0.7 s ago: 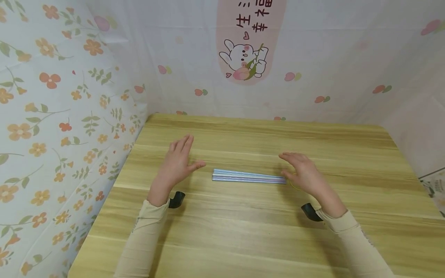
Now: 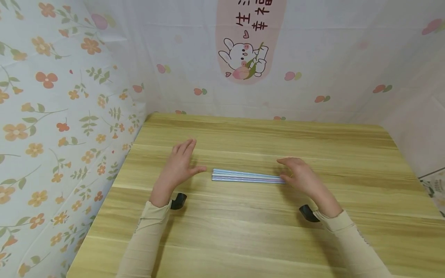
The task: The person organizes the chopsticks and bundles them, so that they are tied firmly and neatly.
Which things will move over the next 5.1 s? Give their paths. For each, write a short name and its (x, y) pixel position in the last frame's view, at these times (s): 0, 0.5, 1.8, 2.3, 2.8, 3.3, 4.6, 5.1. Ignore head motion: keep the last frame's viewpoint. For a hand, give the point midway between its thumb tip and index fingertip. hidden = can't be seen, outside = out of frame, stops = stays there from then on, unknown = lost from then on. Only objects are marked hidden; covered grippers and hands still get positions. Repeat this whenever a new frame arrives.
left hand: (202, 155) (204, 157) (219, 171) (224, 178) (225, 179) stops
right hand: (282, 169) (279, 172) (276, 182) stops

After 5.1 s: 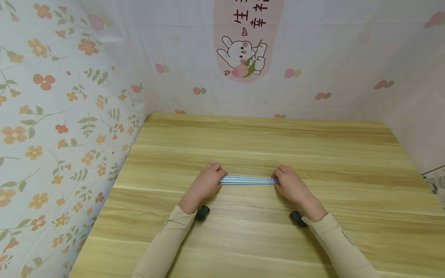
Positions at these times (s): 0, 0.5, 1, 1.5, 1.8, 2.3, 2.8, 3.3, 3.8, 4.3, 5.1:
right hand: (277, 182) (277, 182) (277, 182) (277, 183) (279, 184) (279, 183) (277, 182) (275, 180) (276, 178) (276, 177) (272, 173)

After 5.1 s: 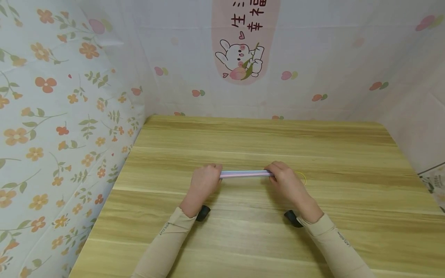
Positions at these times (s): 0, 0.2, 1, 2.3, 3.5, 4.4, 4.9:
bunch of pastel chopsticks: (245, 174) (245, 173) (246, 168) (247, 166) (243, 163) stops
left hand: (220, 176) (220, 176) (220, 172) (220, 169) (215, 167) stops
right hand: (270, 173) (271, 172) (272, 168) (274, 165) (291, 167) (293, 179) (295, 184)

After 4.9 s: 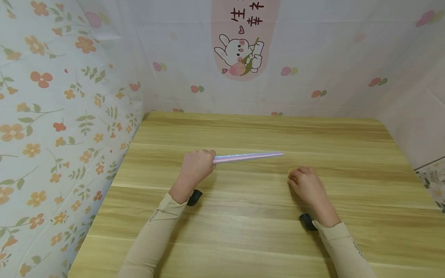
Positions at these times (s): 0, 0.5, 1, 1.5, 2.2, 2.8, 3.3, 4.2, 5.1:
yellow rubber band: (295, 175) (295, 174) (293, 174) (293, 175) (294, 175) (296, 173) (293, 166) (285, 156) (275, 156)
right hand: (293, 180) (296, 183) (298, 181) (297, 177) (301, 179) (300, 174) (298, 167) (293, 154) (283, 156)

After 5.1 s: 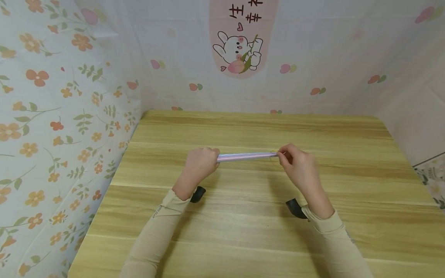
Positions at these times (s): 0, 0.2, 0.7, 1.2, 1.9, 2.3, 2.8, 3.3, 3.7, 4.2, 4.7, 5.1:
yellow rubber band: (275, 154) (272, 155) (270, 156) (271, 158) (273, 160) (270, 163) (273, 160) (277, 159) (281, 158) (286, 156) stops
right hand: (282, 154) (279, 156) (273, 164) (275, 162) (277, 168) (266, 170) (274, 158) (283, 154) (289, 152) (291, 151) (291, 149) (286, 150)

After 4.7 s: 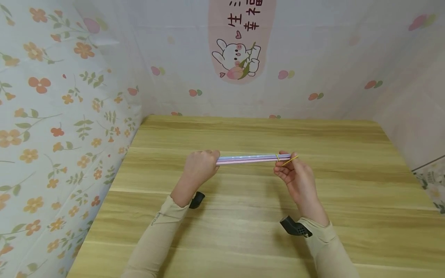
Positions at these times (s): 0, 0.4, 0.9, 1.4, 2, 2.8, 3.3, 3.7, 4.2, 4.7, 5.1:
bunch of pastel chopsticks: (245, 159) (246, 160) (245, 160) (245, 159) (241, 157) (239, 155) stops
yellow rubber band: (286, 160) (284, 160) (280, 160) (278, 161) (274, 161) (273, 161) (272, 163) (269, 162) (269, 163) (272, 159) (275, 157)
left hand: (217, 160) (218, 160) (217, 161) (217, 160) (214, 160) (211, 158) stops
right hand: (290, 153) (284, 154) (279, 156) (280, 158) (279, 163) (278, 167) (275, 173) (267, 171) (274, 163) (279, 158) (284, 155)

